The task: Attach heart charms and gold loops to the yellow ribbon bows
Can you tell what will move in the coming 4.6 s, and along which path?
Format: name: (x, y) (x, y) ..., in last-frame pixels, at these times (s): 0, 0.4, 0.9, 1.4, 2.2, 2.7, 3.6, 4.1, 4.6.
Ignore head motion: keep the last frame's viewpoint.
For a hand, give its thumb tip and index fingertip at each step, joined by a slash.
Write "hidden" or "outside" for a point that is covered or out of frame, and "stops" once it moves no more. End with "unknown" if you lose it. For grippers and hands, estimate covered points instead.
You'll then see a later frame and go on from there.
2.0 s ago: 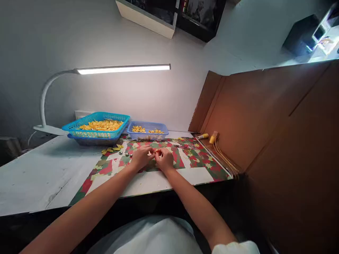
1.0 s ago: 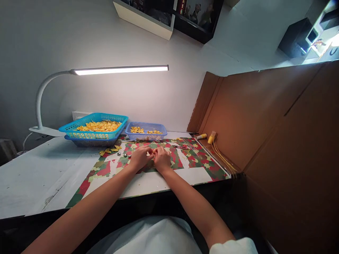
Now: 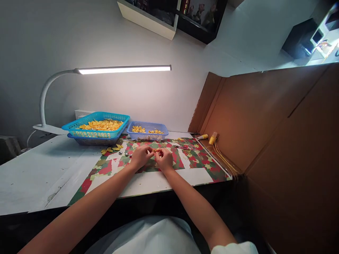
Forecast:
right hand: (157, 152)/(155, 154) (156, 152)/(155, 153) (155, 151)/(155, 153) (156, 151)/(156, 153) (158, 150)/(157, 152) (155, 151)/(155, 152) (177, 142)/(176, 145) (186, 145)/(185, 146) (193, 146)/(190, 146)

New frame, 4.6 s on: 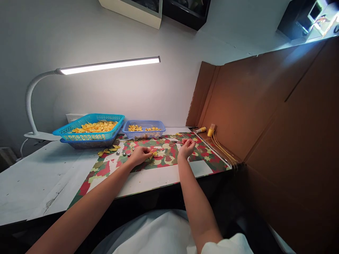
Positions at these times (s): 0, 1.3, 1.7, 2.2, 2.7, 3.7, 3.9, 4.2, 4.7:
left hand: (152, 154)/(151, 152) (159, 160)/(156, 157) (159, 158)/(155, 158) (157, 154)/(158, 154) (154, 154)/(155, 154) (154, 145)/(153, 140) (155, 141)/(156, 140) (141, 132)/(146, 137) (150, 143)/(151, 143)

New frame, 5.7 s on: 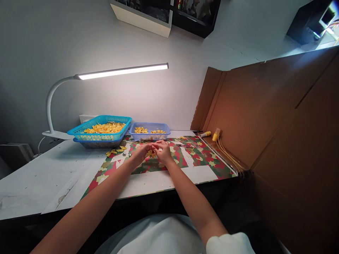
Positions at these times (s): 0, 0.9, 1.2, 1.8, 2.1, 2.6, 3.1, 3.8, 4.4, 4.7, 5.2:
left hand: (153, 143)/(155, 142) (153, 143)/(154, 142) (154, 144)/(155, 144) (153, 147)/(152, 146) (152, 149)/(152, 148) (153, 150)/(153, 149) (152, 147)/(152, 146) (154, 145)/(154, 145) (154, 149)/(155, 147) stops
right hand: (152, 147)/(150, 145) (153, 147)/(153, 148) (157, 147)/(157, 149) (158, 146)/(157, 147) (160, 144)/(159, 146) (165, 143)/(164, 145) (162, 142)/(161, 144) (154, 138)/(155, 139) (157, 138)/(158, 139) (161, 136)/(162, 138) (169, 139)/(171, 138)

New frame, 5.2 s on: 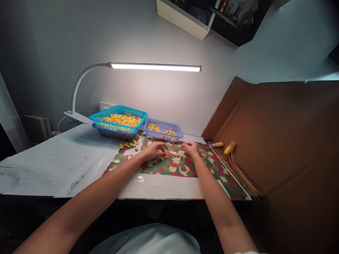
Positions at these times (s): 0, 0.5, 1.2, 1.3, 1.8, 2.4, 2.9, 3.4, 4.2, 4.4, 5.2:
right hand: (182, 143)/(183, 142) (166, 152)/(166, 152) (168, 152)/(167, 154) (169, 151)/(168, 153) (171, 150)/(169, 152) (170, 150)/(169, 152) (172, 149)/(170, 151) (173, 149)/(172, 151) (172, 149)/(170, 151) (172, 149)/(170, 151) (175, 148)/(173, 150)

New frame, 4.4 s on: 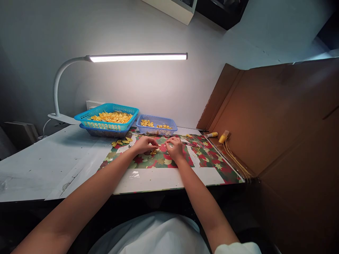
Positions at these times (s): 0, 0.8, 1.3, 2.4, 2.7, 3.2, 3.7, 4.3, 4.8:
yellow ribbon bow: (154, 152) (153, 153) (154, 152) (170, 155) (169, 155) (169, 156) (169, 154) (170, 154) (167, 154)
left hand: (160, 147)/(158, 148) (159, 147)/(158, 146) (159, 144)/(157, 144) (158, 146)/(158, 143) (164, 147)/(162, 148) (169, 150)/(168, 148) (169, 150)/(168, 148) (169, 152)/(166, 153) (165, 151)/(164, 150)
right hand: (166, 142)/(164, 145) (168, 142)/(167, 144) (167, 142)/(166, 144) (170, 140)/(168, 142) (168, 140)/(167, 143) (168, 141)/(167, 144) (168, 140)/(167, 143) (169, 140)/(168, 143) (174, 138)/(172, 140)

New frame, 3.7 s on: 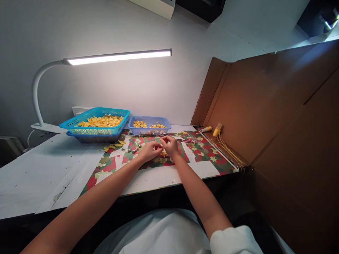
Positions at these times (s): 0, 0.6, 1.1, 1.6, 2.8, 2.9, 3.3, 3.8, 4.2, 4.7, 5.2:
yellow ribbon bow: (164, 153) (165, 153) (162, 153) (159, 152) stops
small red-handled scissors: (184, 140) (184, 140) (184, 140) (184, 140) (179, 141) (173, 145) (168, 150) stops
right hand: (162, 139)/(161, 142) (162, 139)/(161, 142) (167, 137)/(165, 139) (167, 137)/(165, 139) (177, 139)/(174, 142) (173, 142)/(173, 147) (167, 153)/(171, 156) (166, 153)/(170, 156) (164, 153)/(169, 157) (165, 152)/(170, 155) (160, 154)/(172, 152)

